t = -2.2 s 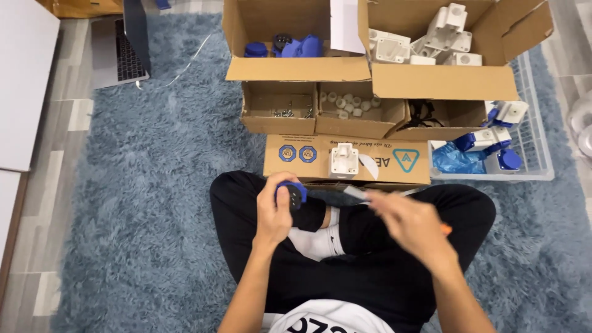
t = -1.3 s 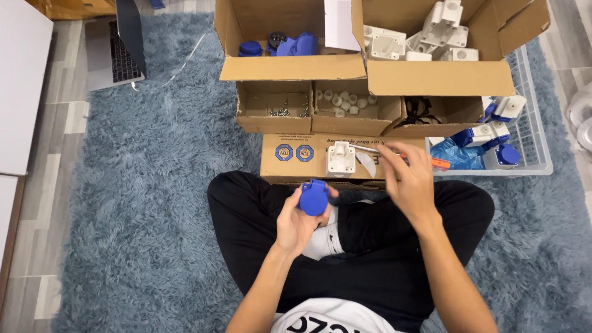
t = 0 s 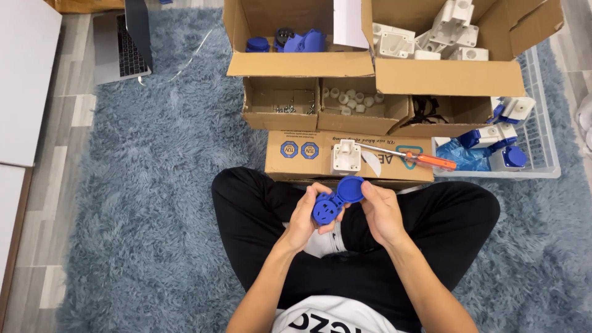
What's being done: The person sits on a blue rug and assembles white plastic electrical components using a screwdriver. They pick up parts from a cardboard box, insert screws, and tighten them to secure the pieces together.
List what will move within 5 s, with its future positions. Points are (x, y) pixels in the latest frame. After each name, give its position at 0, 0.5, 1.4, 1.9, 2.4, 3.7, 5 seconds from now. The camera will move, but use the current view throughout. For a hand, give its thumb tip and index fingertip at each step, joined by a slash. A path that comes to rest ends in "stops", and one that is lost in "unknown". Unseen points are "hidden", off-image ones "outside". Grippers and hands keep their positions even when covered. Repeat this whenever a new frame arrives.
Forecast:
blue socket with flip lid: (331, 204) (324, 203) (329, 201) (332, 203) (330, 199) (283, 18) (295, 45)
left hand: (308, 185)/(333, 196) (310, 195)/(327, 188) (327, 208)/(332, 188) (337, 220)/(330, 184) (334, 216)/(327, 187) (288, 8)/(291, 13) (361, 177)/(344, 139)
right hand: (356, 190)/(346, 190) (323, 219)/(330, 186) (345, 210)/(340, 194) (346, 211)/(344, 188) (347, 212)/(343, 188) (368, 206)/(362, 203) (363, 201)/(358, 199)

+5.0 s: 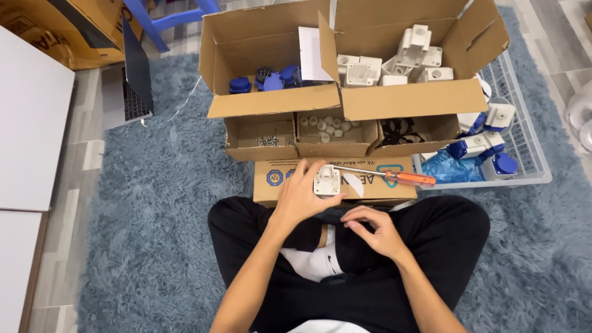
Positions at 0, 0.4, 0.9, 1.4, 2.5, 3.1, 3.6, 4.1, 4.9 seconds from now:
left hand: (343, 198)/(324, 163) (329, 193)/(312, 163) (325, 191)/(322, 162) (330, 193)/(329, 161) stops
right hand: (350, 221)/(344, 220) (359, 183)/(355, 178) (357, 192)/(353, 192) (355, 180)/(353, 176) (338, 177)/(331, 177) stops

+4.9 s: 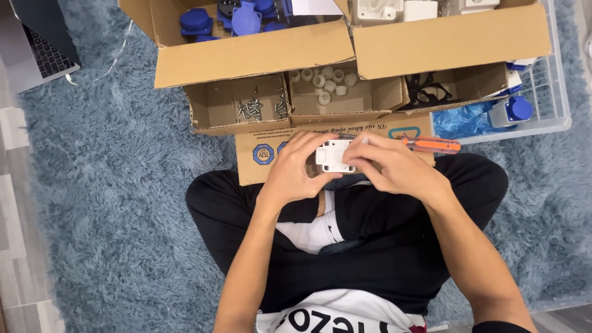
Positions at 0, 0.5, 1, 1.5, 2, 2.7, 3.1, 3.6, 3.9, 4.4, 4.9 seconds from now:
right hand: (350, 159)/(340, 163) (349, 159)/(340, 162) (350, 159)/(342, 160) (352, 159)/(343, 161) (354, 156)/(344, 156) (339, 141)/(335, 137) stops

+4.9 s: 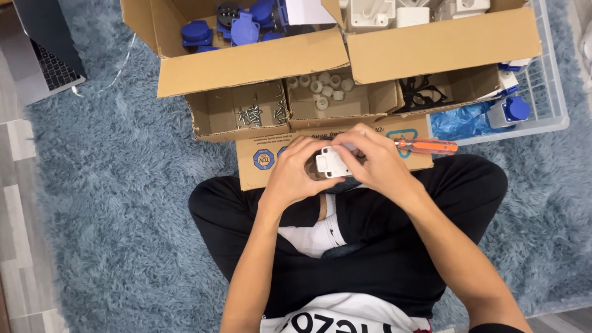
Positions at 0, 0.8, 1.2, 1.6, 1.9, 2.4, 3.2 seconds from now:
right hand: (337, 144)/(333, 143) (336, 145)/(332, 142) (337, 145)/(332, 143) (338, 144)/(334, 141) (340, 157)/(333, 157) (338, 166)/(332, 169) (339, 165)/(332, 168)

